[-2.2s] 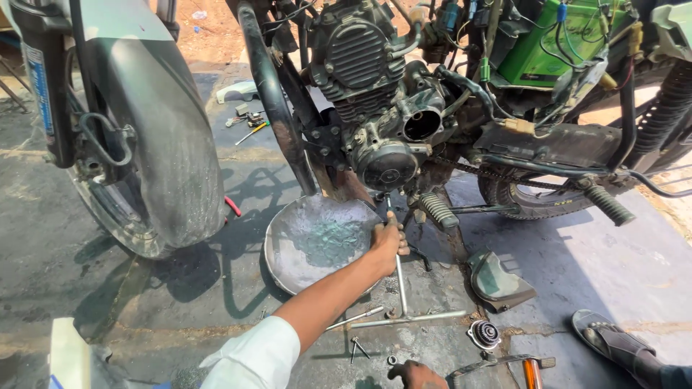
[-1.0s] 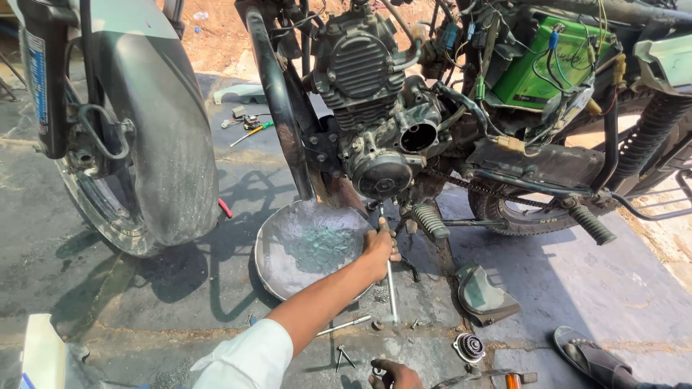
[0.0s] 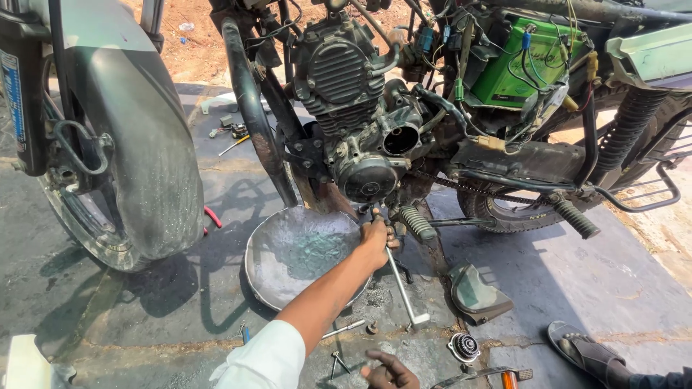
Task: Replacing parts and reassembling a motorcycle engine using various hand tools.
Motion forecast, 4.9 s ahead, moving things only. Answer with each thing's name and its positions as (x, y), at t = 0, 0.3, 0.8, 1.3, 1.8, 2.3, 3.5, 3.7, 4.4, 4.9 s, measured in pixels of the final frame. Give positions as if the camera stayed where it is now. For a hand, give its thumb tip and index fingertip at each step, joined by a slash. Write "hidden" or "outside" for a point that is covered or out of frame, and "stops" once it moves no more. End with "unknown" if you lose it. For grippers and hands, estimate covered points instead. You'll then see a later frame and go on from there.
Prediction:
steel T-handle socket wrench: (396, 272) (382, 276) (395, 270) (412, 325) outside (452, 368) (409, 266) (410, 257) (407, 255) (402, 255)
long steel bolt: hidden hidden hidden (367, 238) (362, 296) (357, 355) (362, 348) stops
left hand: (381, 214)/(386, 224) (374, 219)/(383, 223) (369, 215)/(373, 212) (372, 239)/(375, 246) (351, 355)/(351, 359) (340, 366)/(351, 360) (408, 231)/(409, 231) (413, 238)/(407, 227) (419, 281)/(416, 292) (413, 271)/(412, 282)
right hand: (383, 359)/(382, 351) (383, 337)/(405, 306) (412, 311)/(401, 311) (447, 377)/(430, 376) outside outside (424, 293)/(400, 285) (407, 293)/(407, 287) (411, 315)/(437, 293) (377, 337)/(383, 331)

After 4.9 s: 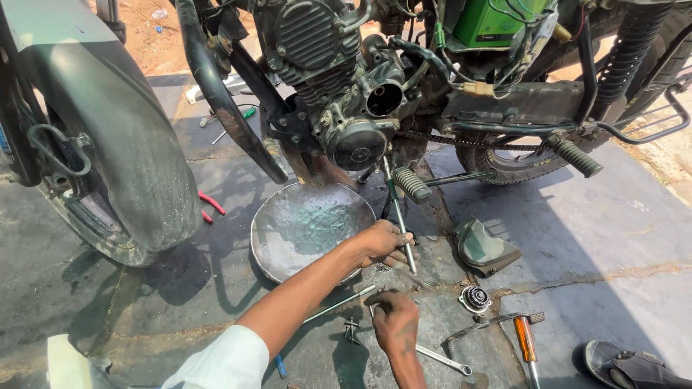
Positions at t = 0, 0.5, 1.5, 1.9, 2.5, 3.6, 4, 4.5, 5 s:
left hand: (413, 234)/(413, 244) (414, 228)/(414, 238) (416, 233)/(412, 234) (415, 228)/(413, 231) (409, 219)/(408, 226) (415, 233)/(413, 237) (412, 223)/(411, 226) (409, 217)/(408, 219) (407, 211)/(404, 214)
right hand: (382, 301)/(388, 295) (427, 281)/(408, 285) (412, 289)/(427, 294) (417, 288)/(396, 293) (363, 331)/(366, 321) (403, 319)/(417, 306) (409, 301)/(385, 302) (433, 290)/(414, 296) (406, 301)/(422, 290)

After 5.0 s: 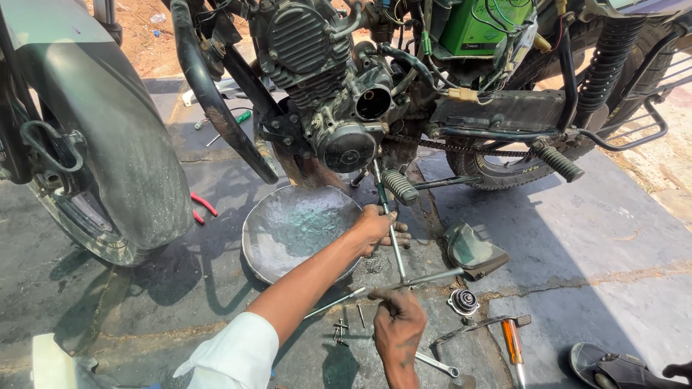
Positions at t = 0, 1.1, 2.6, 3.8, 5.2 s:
steel T-handle socket wrench: (389, 225) (384, 228) (460, 238) (428, 163) (427, 177)
left hand: (395, 214)/(393, 216) (372, 179)/(375, 180) (381, 301)/(373, 294) (422, 140)/(422, 151) (434, 172)/(438, 183)
right hand: (394, 301)/(410, 291) (381, 265)/(392, 253) (521, 300)/(473, 275) (454, 200)/(448, 197) (416, 304)/(420, 295)

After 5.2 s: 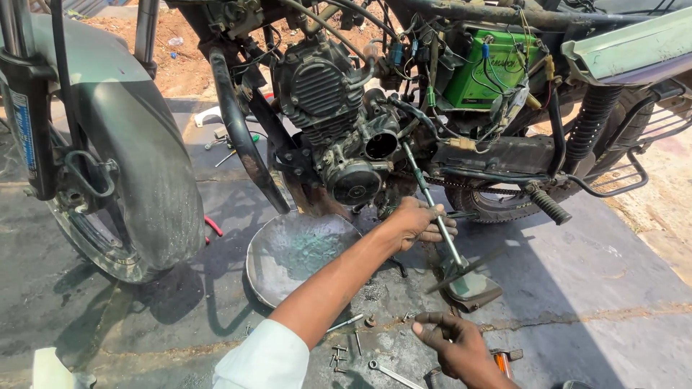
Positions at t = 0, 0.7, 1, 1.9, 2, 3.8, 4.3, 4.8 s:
steel T-handle socket wrench: (434, 210) (438, 208) (442, 207) (439, 204) (436, 207) outside stops
left hand: (440, 205)/(443, 214) (455, 226)/(453, 233) (455, 218)/(455, 223) (450, 205)/(450, 209) (445, 203)/(443, 208) unknown
right hand: (420, 329)/(423, 320) (469, 265)/(493, 259) (467, 346)/(454, 334) (482, 273)/(470, 283) (475, 287)/(465, 276) (414, 149)/(414, 135) (393, 240)/(395, 230) (372, 371)/(369, 357)

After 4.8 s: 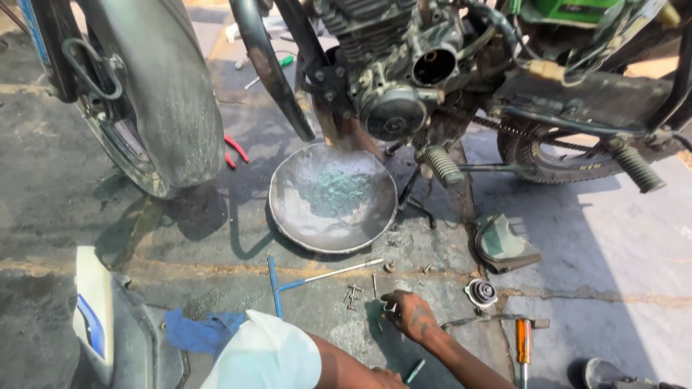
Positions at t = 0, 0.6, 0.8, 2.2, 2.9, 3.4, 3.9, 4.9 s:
steel T-handle socket wrench: (410, 378) (410, 378) (410, 378) (410, 378) (410, 378) (410, 378) (413, 256) (415, 80)
short steel bolt: (383, 304) hidden hidden hidden (384, 318) (384, 318) hidden hidden
left hand: outside (434, 35)/(433, 24) (431, 17)/(433, 18) (452, 4)/(447, 16) (428, 96)/(422, 85) (421, 86)/(408, 76) outside outside
right hand: (385, 314)/(384, 300) (467, 71)/(469, 67) (480, 68)/(482, 69) (464, 49)/(465, 48) (403, 235)/(404, 231) unknown

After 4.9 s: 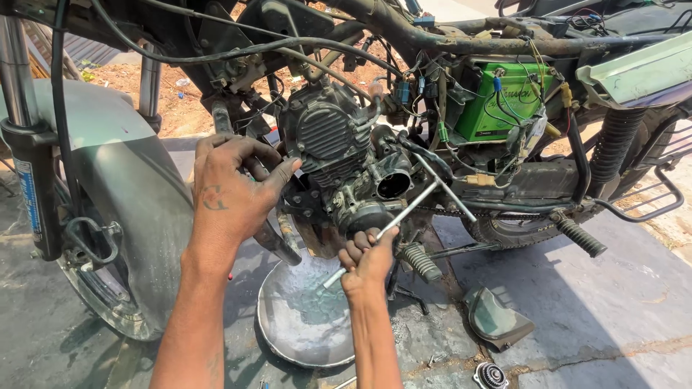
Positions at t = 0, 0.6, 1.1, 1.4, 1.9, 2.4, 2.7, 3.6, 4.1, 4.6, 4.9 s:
steel T-handle socket wrench: (391, 225) (406, 220) (402, 221) (406, 222) (410, 232) (454, 237) (472, 215) (430, 220) (414, 217) (409, 209) (406, 203)
left hand: (295, 166)/(277, 161) (296, 169)/(279, 162) (295, 170)/(277, 163) (292, 172)/(275, 164) (301, 172)/(281, 163) (285, 164)/(270, 160) (427, 229)/(409, 219) (420, 224)/(410, 228) (409, 214)/(399, 220) (409, 212)/(399, 217) (404, 208)/(397, 213)
right hand: (399, 227)/(372, 240) (403, 240)/(374, 252) (399, 237)/(372, 253) (397, 237)/(372, 254) (395, 242)/(369, 258) (404, 247)/(373, 259) (394, 249)/(367, 263) (351, 255)/(344, 261) (342, 253)/(340, 253) (344, 251)/(341, 249) (371, 252)/(367, 249)

